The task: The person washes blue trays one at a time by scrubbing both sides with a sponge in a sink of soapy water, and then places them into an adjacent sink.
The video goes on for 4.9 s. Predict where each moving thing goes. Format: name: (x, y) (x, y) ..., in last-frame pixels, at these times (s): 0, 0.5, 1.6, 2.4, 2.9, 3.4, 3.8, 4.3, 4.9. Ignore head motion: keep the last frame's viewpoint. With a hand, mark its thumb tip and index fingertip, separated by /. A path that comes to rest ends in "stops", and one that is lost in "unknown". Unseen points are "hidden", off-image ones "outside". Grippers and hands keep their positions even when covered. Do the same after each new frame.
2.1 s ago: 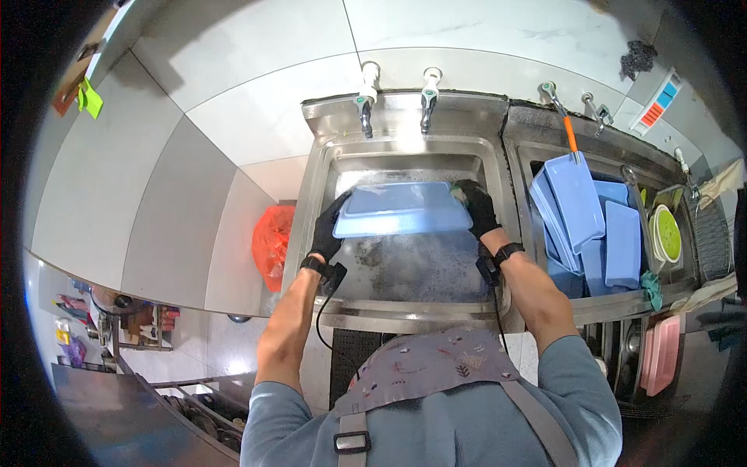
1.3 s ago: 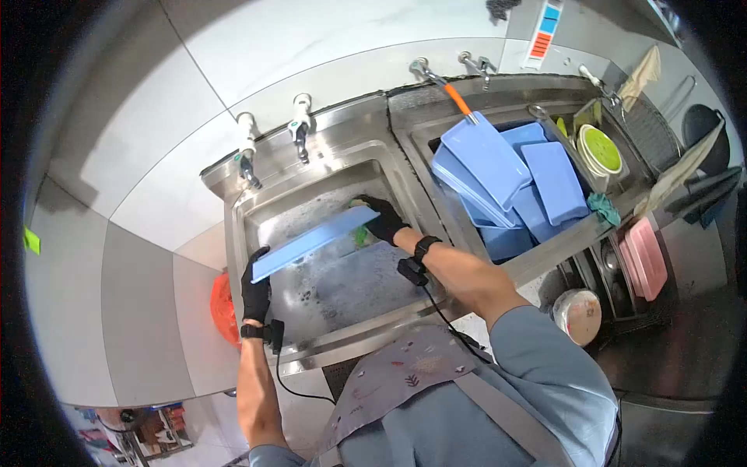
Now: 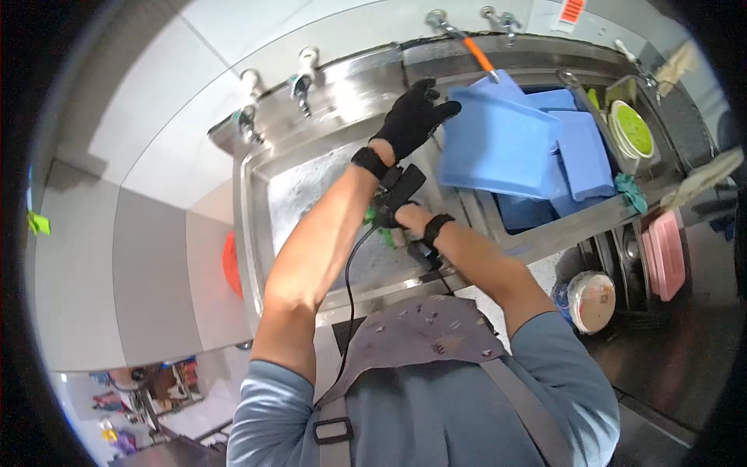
blue plastic tray: (498, 145) (532, 175) stops
blue plastic tray: hidden hidden (354, 239) (351, 233) (334, 226) (324, 204) (347, 214) (331, 205) (331, 200)
green scouring sponge: (379, 224) (374, 212) (363, 212) (357, 199) (350, 185) (333, 184) (317, 197) (352, 207) (304, 208)
left hand: (434, 109)/(443, 96) (318, 231)/(314, 228) (319, 240)/(320, 239) (315, 229)/(322, 222) (299, 217)/(305, 213) (300, 221)/(302, 222) (331, 236)/(334, 225) (309, 228)/(306, 224) (318, 225)/(317, 211)
right hand: (371, 222)/(369, 211) (378, 205)/(382, 206) (360, 210)/(363, 203) (357, 204)/(355, 195) (349, 187)/(344, 177) (340, 185)/(335, 168) (322, 195)/(320, 189) (371, 199)/(371, 196) (306, 202)/(307, 192)

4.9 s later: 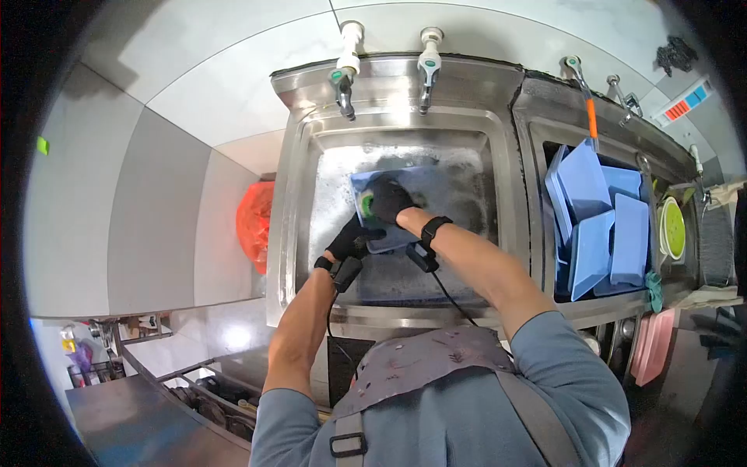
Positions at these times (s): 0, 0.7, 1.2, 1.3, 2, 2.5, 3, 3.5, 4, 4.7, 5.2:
blue plastic tray: (403, 208) (388, 216) (389, 192) (393, 195) (375, 229) (374, 228) (372, 231) (386, 230) (390, 230) (395, 244) (372, 211)
green scouring sponge: (366, 204) (441, 241) (441, 183) (443, 187) (367, 220) (411, 212) (387, 205) (371, 196) (394, 180) (358, 205) (376, 248)
left hand: (382, 231)/(381, 212) (355, 220)/(350, 211) (337, 204)/(335, 191) (340, 209)/(345, 190) (337, 221)/(343, 209) (346, 217)/(344, 207) (350, 222)/(349, 216) (367, 227)/(361, 214) (369, 232)/(363, 213) (368, 223)/(365, 205) (318, 226)/(316, 205)
right hand: (373, 199)/(375, 187) (434, 223)/(433, 212) (454, 163)/(440, 168) (454, 174)/(445, 174) (367, 237)/(365, 223) (412, 218)/(413, 202) (381, 221)/(378, 210) (371, 207)/(373, 194) (395, 181)/(393, 175) (364, 219)/(361, 201) (408, 253)/(406, 245)

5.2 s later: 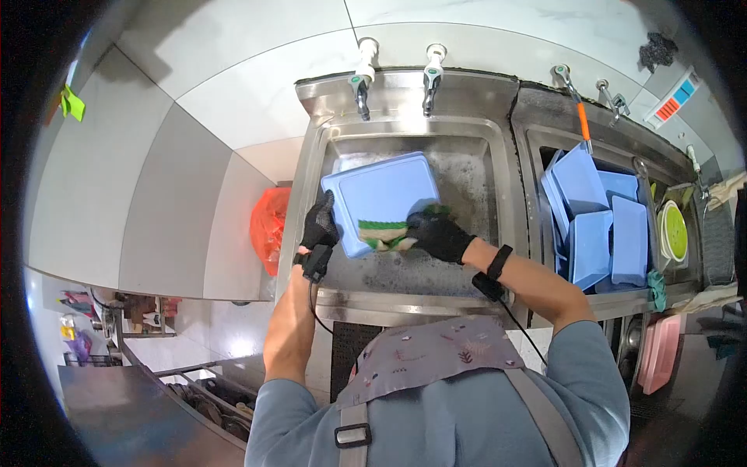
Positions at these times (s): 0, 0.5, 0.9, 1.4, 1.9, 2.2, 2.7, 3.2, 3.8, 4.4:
blue plastic tray: (382, 203) (377, 203) (388, 201) (488, 216) (583, 219) (617, 232) stops
blue plastic tray: hidden hidden hidden hidden hidden hidden hidden hidden (442, 265) (414, 230)
green scouring sponge: (384, 235) (433, 224) (442, 220) (442, 234) (443, 248) (443, 256) hidden hidden (448, 237) (437, 219)
left hand: (331, 215)/(331, 195) (320, 197)/(330, 192) (356, 216)/(354, 193) (440, 249)/(445, 239) (571, 238)/(579, 234) (514, 201)/(524, 192) (386, 239)/(380, 232) (378, 235)/(380, 242) (381, 233)/(376, 232) (372, 215)/(367, 212)
right hand: (413, 240)/(411, 233) (437, 210)/(434, 213) (445, 211)/(445, 207) (443, 242)/(443, 238) (439, 246)/(435, 233) (443, 235)/(436, 228) (445, 222)/(444, 220) (453, 229)/(451, 227) (449, 214)/(448, 210) (441, 193)/(437, 185)

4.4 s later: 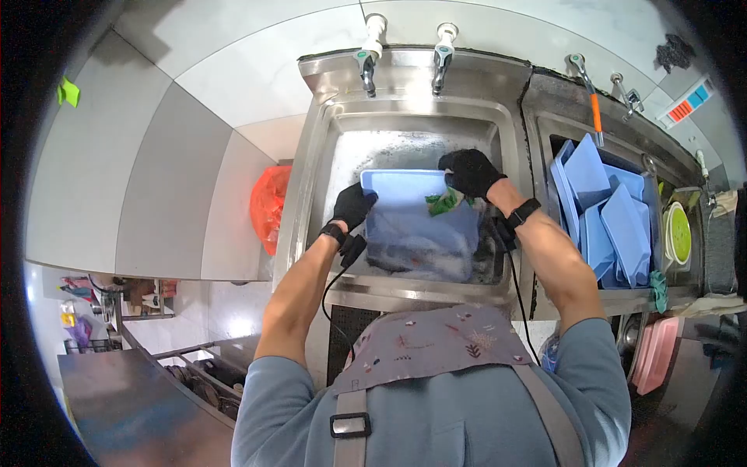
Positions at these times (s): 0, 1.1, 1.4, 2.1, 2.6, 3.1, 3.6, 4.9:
blue plastic tray: (418, 212) (414, 214) (419, 220) (418, 198) (412, 184) (402, 199) (413, 195) (401, 207)
green scouring sponge: (442, 202) (388, 203) (422, 191) (410, 231) (400, 217) (439, 190) (377, 213) (444, 193)
left hand: (375, 196)/(370, 193) (379, 191)/(383, 192) (388, 222)/(387, 191) (381, 192)/(381, 181) (371, 188)/(373, 180) (363, 198)/(364, 191) (369, 196)/(370, 185) (351, 211)/(348, 211)
right hand: (448, 176)/(444, 168) (388, 204)/(385, 188) (421, 194)/(420, 185) (414, 231)/(410, 218) (402, 216)/(403, 209) (440, 185)/(442, 182) (379, 209)/(383, 202) (452, 190)/(458, 179)

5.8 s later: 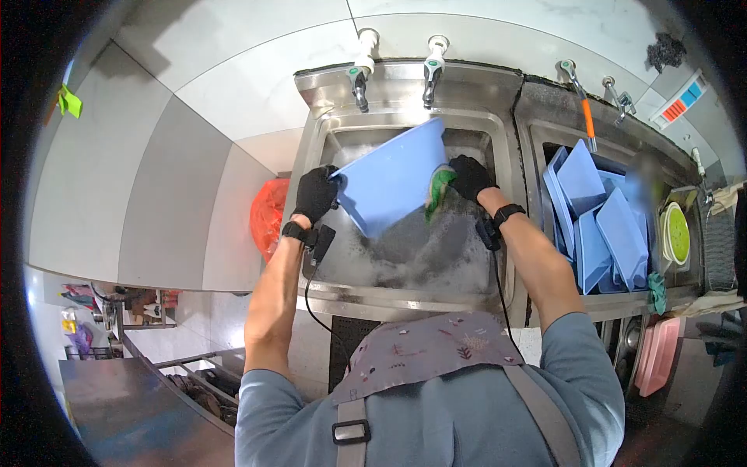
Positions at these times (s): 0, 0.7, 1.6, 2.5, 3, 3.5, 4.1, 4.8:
blue plastic tray: (392, 177) (390, 171) (374, 185) (388, 193) (386, 188) (394, 200) (525, 208) (621, 245)
green scouring sponge: (439, 189) (431, 183) (429, 179) (407, 163) (437, 193) (420, 243) (426, 251) (436, 250)
left hand: (339, 181)/(343, 181) (335, 183)/(337, 184) (347, 216)/(353, 204) (368, 218)/(368, 203) (357, 219)/(362, 199) (361, 235)/(360, 222) (441, 233)/(445, 212) (496, 192)/(511, 184)
right hand: (454, 175)/(451, 165) (444, 174)/(438, 158) (428, 189)/(435, 183) (408, 166)/(411, 161) (432, 203)/(440, 207) (435, 250)/(437, 245) (443, 248)/(443, 243) (446, 242)/(445, 239)

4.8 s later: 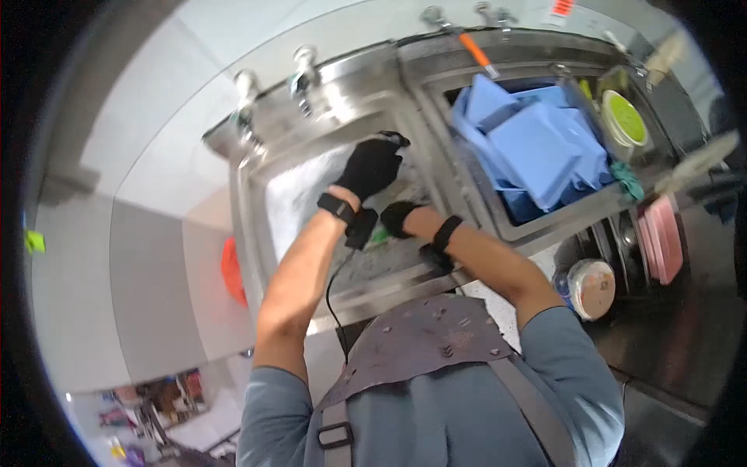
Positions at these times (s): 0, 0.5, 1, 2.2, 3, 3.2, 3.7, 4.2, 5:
green scouring sponge: (379, 236) (374, 231) (370, 228) (367, 227) (365, 219) (362, 203) (341, 198) (372, 198) (319, 231)
left hand: (395, 158)/(406, 144) (322, 254)/(316, 245) (325, 246)/(331, 245) (320, 235)/(320, 233) (321, 239)/(321, 236) (319, 239)/(321, 240) (324, 242)/(325, 240) (320, 243)/(322, 234) (314, 226)/(319, 220)
right hand: (385, 224)/(384, 223) (390, 222)/(387, 221) (380, 210)/(382, 209) (372, 208)/(372, 207) (362, 185)/(363, 183) (360, 180)/(362, 176) (311, 216)/(311, 206) (365, 180)/(369, 166) (319, 229)/(310, 227)

